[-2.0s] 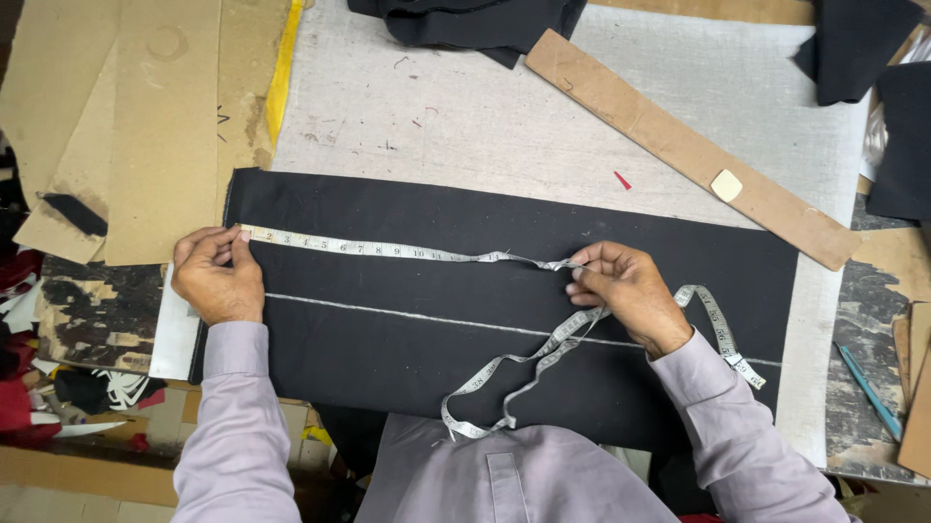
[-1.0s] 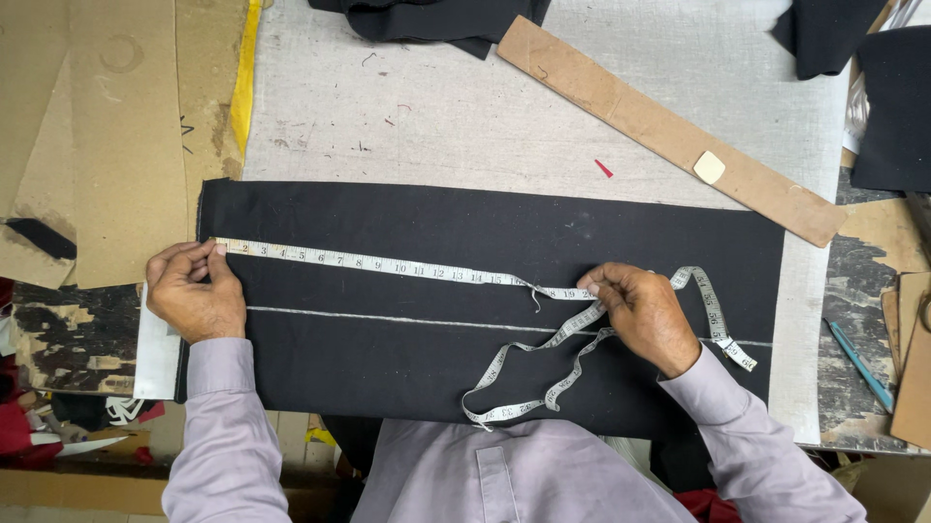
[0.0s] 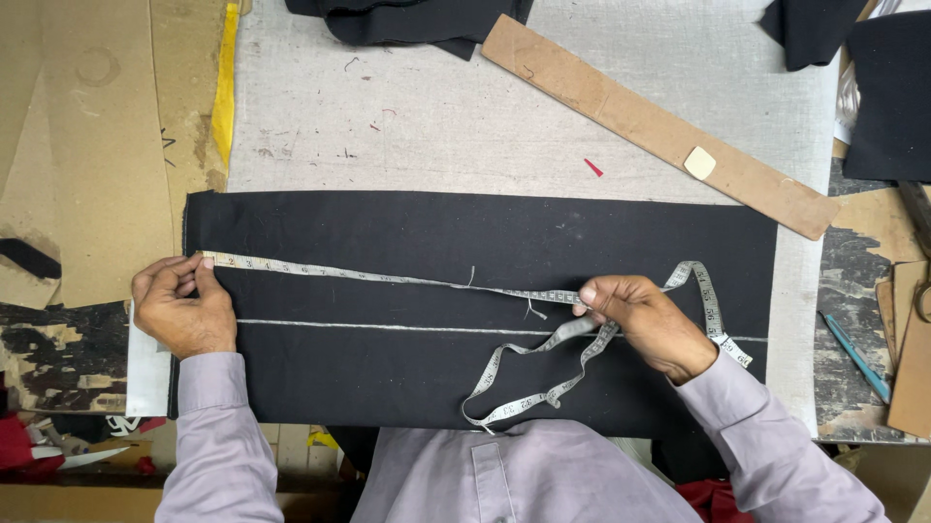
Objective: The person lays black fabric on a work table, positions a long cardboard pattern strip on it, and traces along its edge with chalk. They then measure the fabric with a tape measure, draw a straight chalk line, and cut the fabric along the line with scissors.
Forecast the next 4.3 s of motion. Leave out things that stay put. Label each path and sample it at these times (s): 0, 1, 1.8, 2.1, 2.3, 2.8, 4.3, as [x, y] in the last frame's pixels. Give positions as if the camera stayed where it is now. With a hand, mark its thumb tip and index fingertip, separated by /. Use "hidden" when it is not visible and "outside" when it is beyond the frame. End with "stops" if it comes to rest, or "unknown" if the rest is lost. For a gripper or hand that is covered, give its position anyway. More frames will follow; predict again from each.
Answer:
white tape measure: [556, 296] [559, 283] [554, 281] [558, 283] [557, 283] [559, 284] [539, 284]
cream tailor's chalk: [698, 163] [698, 163] [698, 163] [698, 163] [698, 163] [688, 190] [554, 297]
left hand: [207, 259]/[203, 255] [208, 257]/[204, 253] [512, 322]/[524, 298] [539, 314]/[540, 289] [538, 313]/[540, 291] [539, 312]/[539, 289] [522, 307]/[529, 286]
right hand: [582, 293]/[576, 314] [584, 286]/[598, 293] [582, 287]/[604, 288] [580, 290]/[608, 287] [644, 230]/[669, 210] [674, 195]/[684, 174] [555, 295]/[561, 288]

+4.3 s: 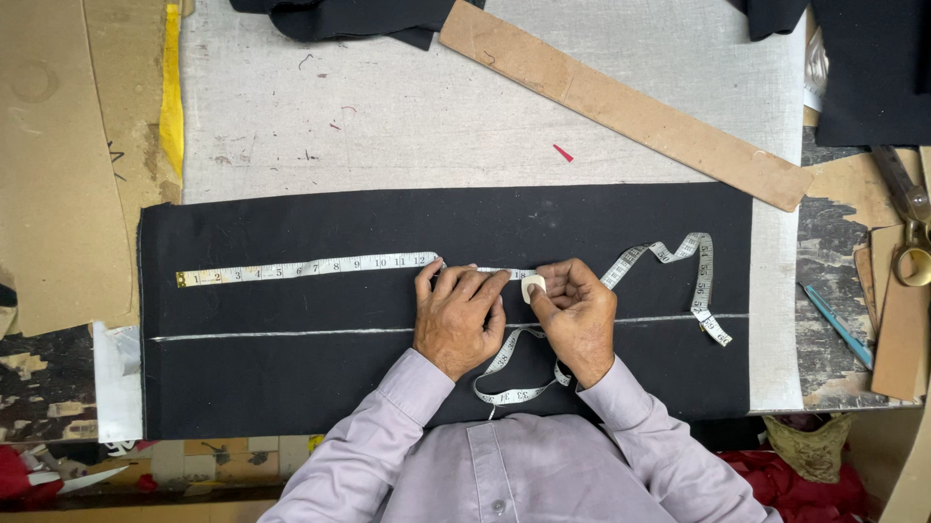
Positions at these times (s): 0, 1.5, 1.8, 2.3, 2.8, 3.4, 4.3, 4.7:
white tape measure: [516, 275] [535, 276] [531, 326] [631, 347] outside outside stops
cream tailor's chalk: [532, 286] [648, 227] stops
brass-handled scissors: [911, 215] [911, 215] [911, 215] [911, 215] [911, 215] [929, 233] [906, 191] [898, 200]
left hand: [498, 299]/[505, 277] [482, 286]/[493, 267] [499, 291]/[501, 283] [534, 384]/[539, 357] [516, 392]/[517, 375] [574, 400]/[568, 378] [732, 394]/[722, 378] [729, 392]/[720, 378]
right hand: [532, 285]/[537, 276] [616, 256]/[653, 221] [541, 339]/[545, 314] [639, 335]/[634, 303] outside [916, 282]/[925, 245] [888, 232]/outside [887, 227]/[921, 175]

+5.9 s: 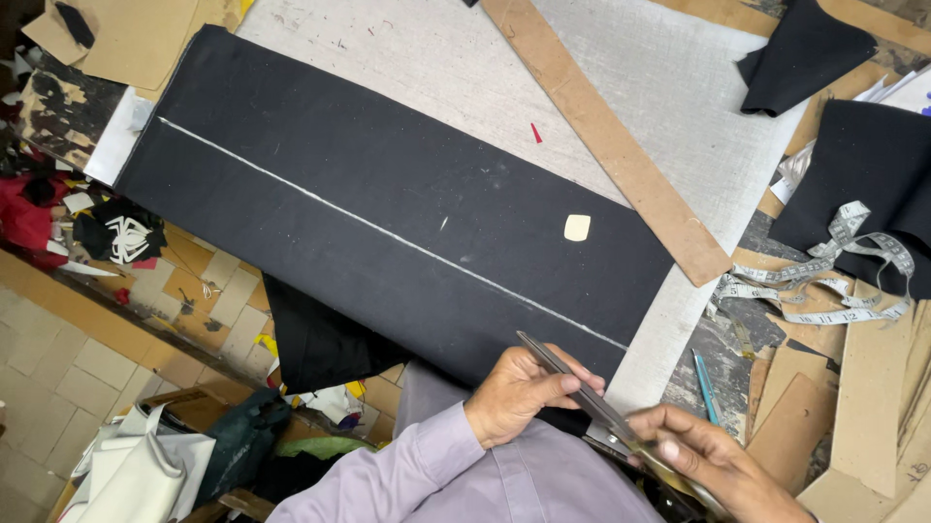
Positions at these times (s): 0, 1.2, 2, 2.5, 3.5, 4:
brass-handled scissors: [618, 429] [739, 416] [705, 394] [661, 369] [623, 345] [608, 334]
black fabric with chalk line: [388, 219] [382, 220] [383, 219] [384, 214] [375, 209] [371, 210]
left hand: [577, 379]/[584, 376] [607, 391]/[597, 397] [605, 388]/[602, 382] [603, 396]/[605, 382] [604, 400]/[608, 394] [461, 331]/[442, 338]
right hand: [661, 444]/[633, 431] [770, 476]/[802, 470] [723, 440]/[753, 451] [672, 411]/[690, 415] [632, 383]/[658, 392] [611, 372]/[643, 383]

